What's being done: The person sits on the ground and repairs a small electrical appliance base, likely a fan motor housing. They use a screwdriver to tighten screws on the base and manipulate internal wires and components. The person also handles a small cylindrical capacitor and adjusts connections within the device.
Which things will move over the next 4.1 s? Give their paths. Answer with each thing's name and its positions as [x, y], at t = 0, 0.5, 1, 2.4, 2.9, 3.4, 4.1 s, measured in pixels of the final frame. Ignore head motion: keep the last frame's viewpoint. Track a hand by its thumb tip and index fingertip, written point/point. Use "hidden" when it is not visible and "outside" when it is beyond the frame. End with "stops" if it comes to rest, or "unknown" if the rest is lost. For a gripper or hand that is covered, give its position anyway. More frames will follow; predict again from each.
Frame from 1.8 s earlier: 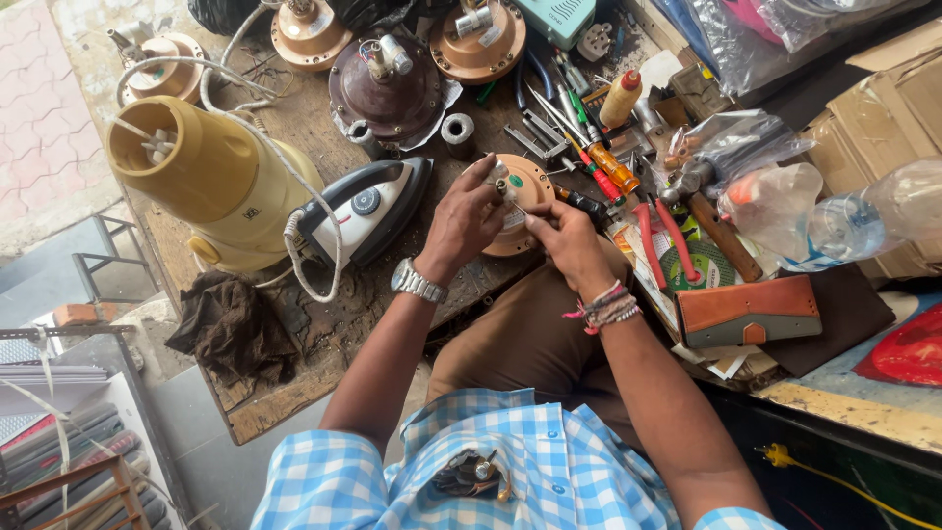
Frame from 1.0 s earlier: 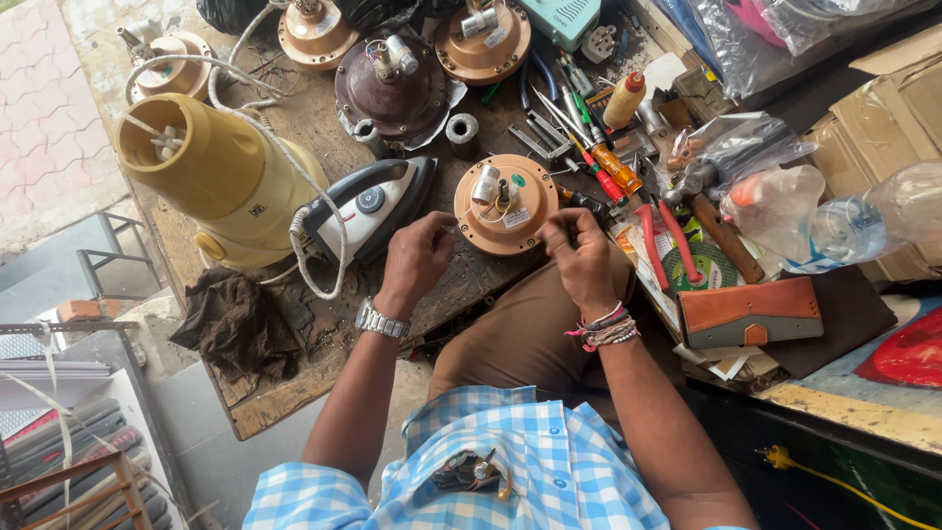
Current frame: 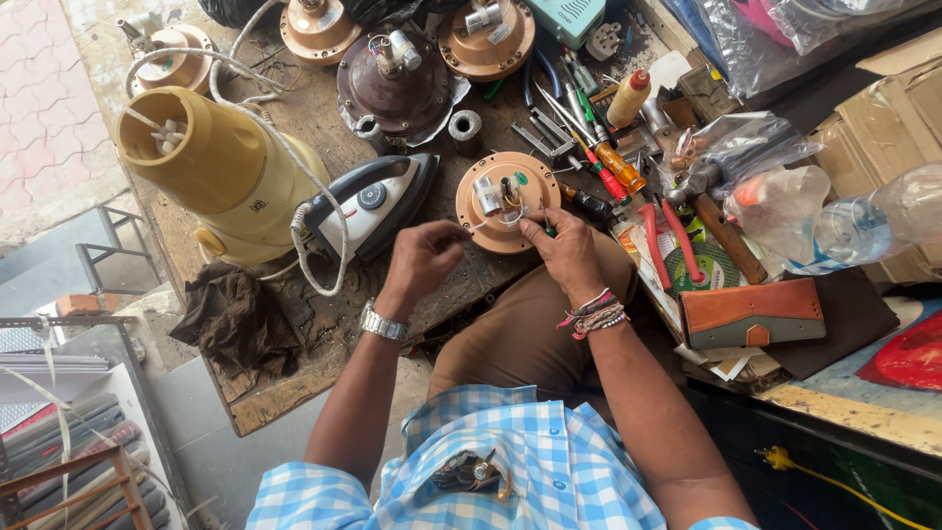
small white cylindrical capacitor with wires: [486, 196] [486, 179] [488, 178] stops
left hand: [458, 244]/[466, 234] [464, 236]/[471, 220] [502, 215]/[497, 209] [493, 203]/[490, 193] [501, 209]/[500, 198] [512, 211]/[515, 199] [509, 220]/[516, 205]
right hand: [522, 223]/[526, 221] [520, 220]/[523, 219] [517, 225]/[521, 218] [493, 243]/[492, 221] [521, 227]/[528, 217] [524, 215]/[532, 213] [521, 217]/[534, 209]

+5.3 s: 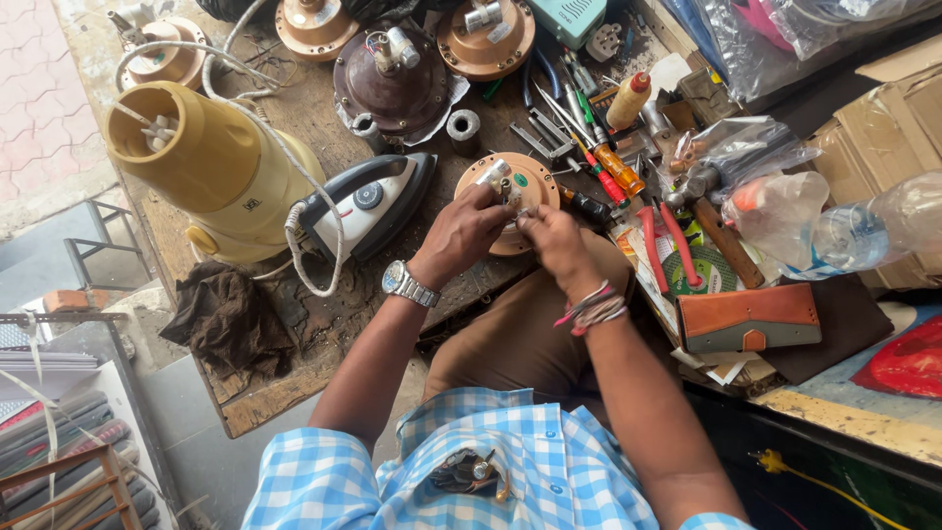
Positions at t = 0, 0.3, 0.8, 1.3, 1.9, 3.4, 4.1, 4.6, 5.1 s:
left hand: [503, 223]/[514, 206] [504, 216]/[510, 203] [502, 218]/[509, 203] [504, 218]/[512, 201] [502, 217]/[507, 203] [497, 230]/[500, 224] [499, 223]/[504, 208] [495, 215]/[492, 208] [497, 211]/[492, 206]
right hand: [526, 213]/[525, 221] [536, 210]/[541, 205] [525, 207]/[521, 219] [521, 212]/[527, 226] [522, 222]/[524, 204] [518, 222]/[515, 212] [516, 224]/[515, 208] [535, 202]/[534, 194] [534, 201]/[533, 195]

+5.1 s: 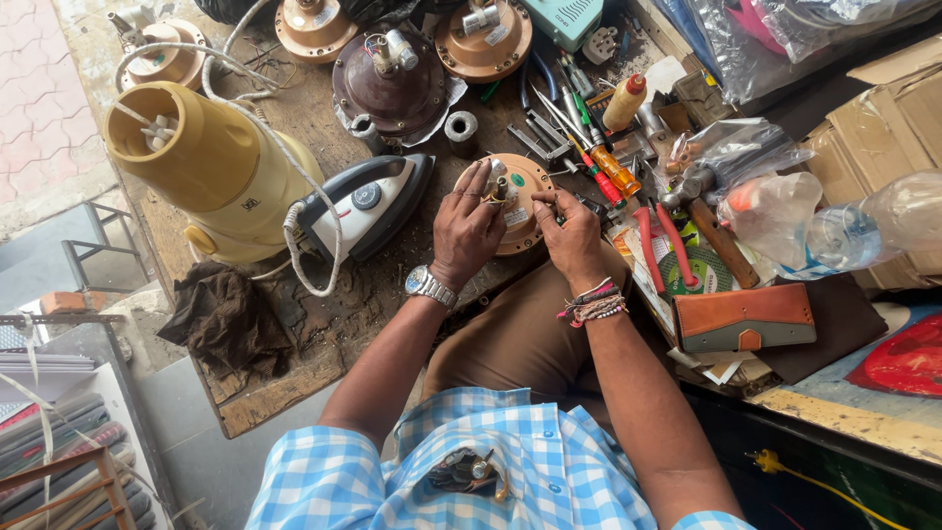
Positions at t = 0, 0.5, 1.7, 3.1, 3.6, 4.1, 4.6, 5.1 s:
small green-handled screwdriver: [558, 216] [564, 210] [543, 219] [532, 212] [539, 221] [532, 217] [526, 218] [524, 215]
right hand: [536, 202]/[535, 196] [551, 203]/[558, 175] [543, 230]/[544, 211] [542, 220]/[549, 207] [536, 227]/[552, 210] [534, 218]/[547, 218] [529, 228]/[536, 219] [534, 221]/[536, 214]

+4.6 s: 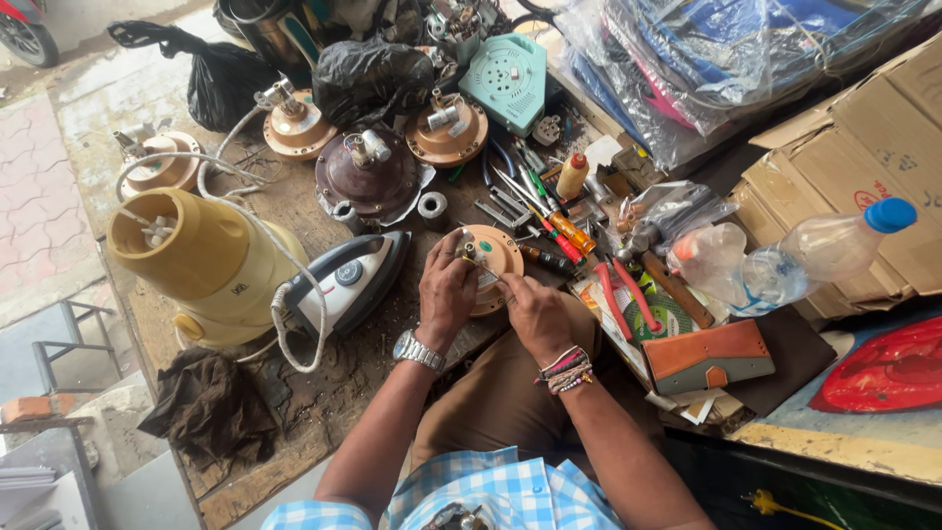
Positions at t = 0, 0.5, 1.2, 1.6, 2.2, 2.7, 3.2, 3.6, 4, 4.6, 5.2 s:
small green-handled screwdriver: [496, 277] [494, 274] [507, 288] [515, 273] [512, 273] [499, 268] [502, 270] [496, 267] [507, 277] [502, 274] [490, 267]
left hand: [476, 272]/[472, 267] [475, 273]/[474, 266] [475, 273]/[470, 265] [475, 253]/[472, 246] [478, 258]/[473, 251] stops
right hand: [500, 286]/[505, 277] [504, 279]/[505, 273] [499, 282]/[508, 272] [508, 276]/[512, 265] [505, 277]/[508, 265] [502, 278]/[507, 261] [499, 280]/[507, 258] [495, 278]/[508, 260] [493, 275]/[506, 261] [498, 277]/[502, 263] [495, 278]/[499, 263]

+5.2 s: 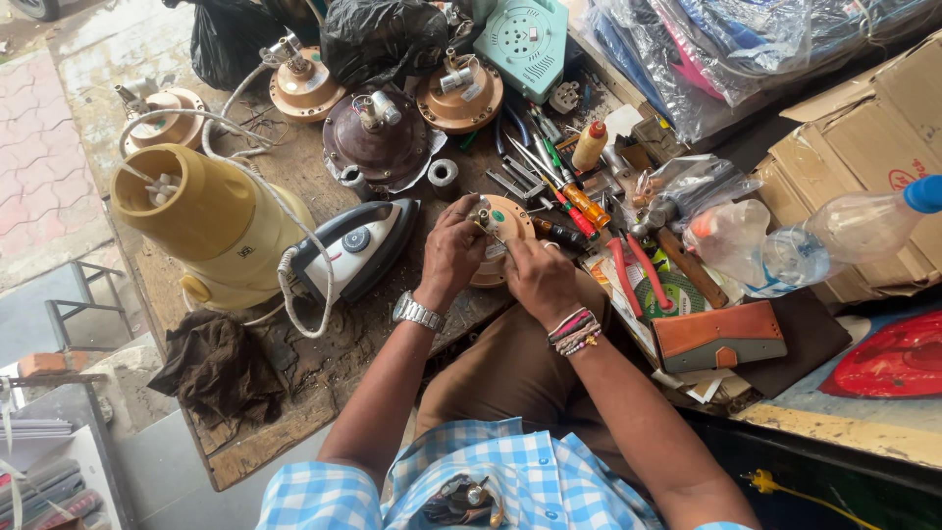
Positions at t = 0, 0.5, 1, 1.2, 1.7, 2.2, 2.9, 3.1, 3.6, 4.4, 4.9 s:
small green-handled screwdriver: [502, 244] [499, 243] hidden hidden hidden hidden hidden hidden [534, 250] [529, 252] [531, 257]
left hand: [488, 239]/[484, 232] [487, 237]/[481, 235] [481, 244]/[477, 233] [479, 252]/[482, 222] [471, 250]/[459, 232] [468, 238]/[460, 237] [470, 228]/[463, 222] [471, 226]/[479, 215] [492, 235]/[492, 222] [494, 242]/[497, 232] [495, 242]/[496, 234]
right hand: [507, 256]/[511, 241] [510, 244]/[508, 246] [535, 244]/[532, 245] [533, 246]/[530, 245] [531, 247]/[529, 245] [528, 247]/[528, 246] [525, 247]/[526, 245] [525, 247]/[526, 242] [502, 246]/[512, 224] [506, 238]/[513, 238] [509, 242]/[513, 233]

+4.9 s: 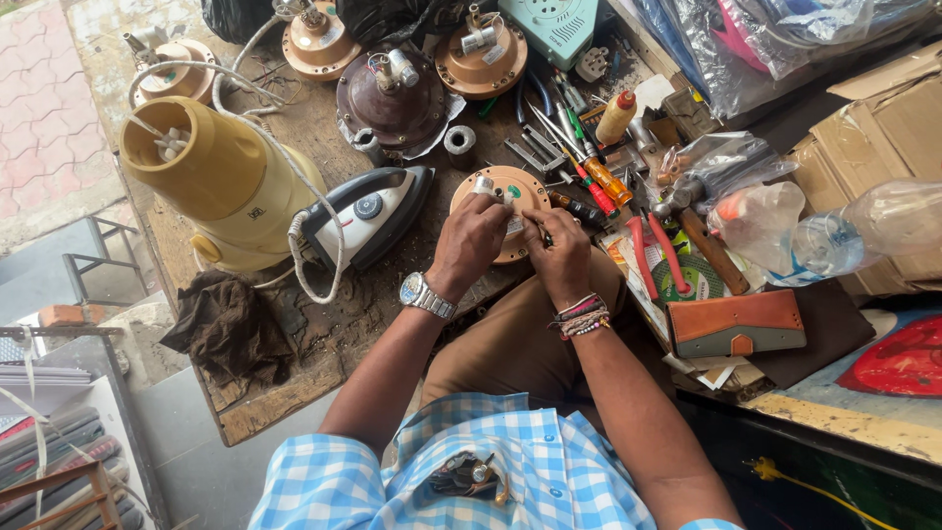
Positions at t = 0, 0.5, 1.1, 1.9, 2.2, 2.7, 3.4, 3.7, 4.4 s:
small green-handled screwdriver: [546, 237] [552, 231] [544, 230] hidden hidden [578, 228] [552, 228] [542, 228] [542, 230]
left hand: [508, 220]/[510, 211] [507, 219]/[509, 208] [503, 222]/[509, 210] [502, 224]/[509, 213] [500, 225]/[505, 216] [501, 219]/[492, 218] stops
right hand: [524, 221]/[528, 211] [528, 219]/[528, 205] [517, 220]/[519, 211] [522, 227]/[521, 215] [514, 226]/[519, 216] [555, 211]/[561, 198] [545, 226]/[550, 193] [535, 228]/[545, 219] [529, 231]/[544, 219]

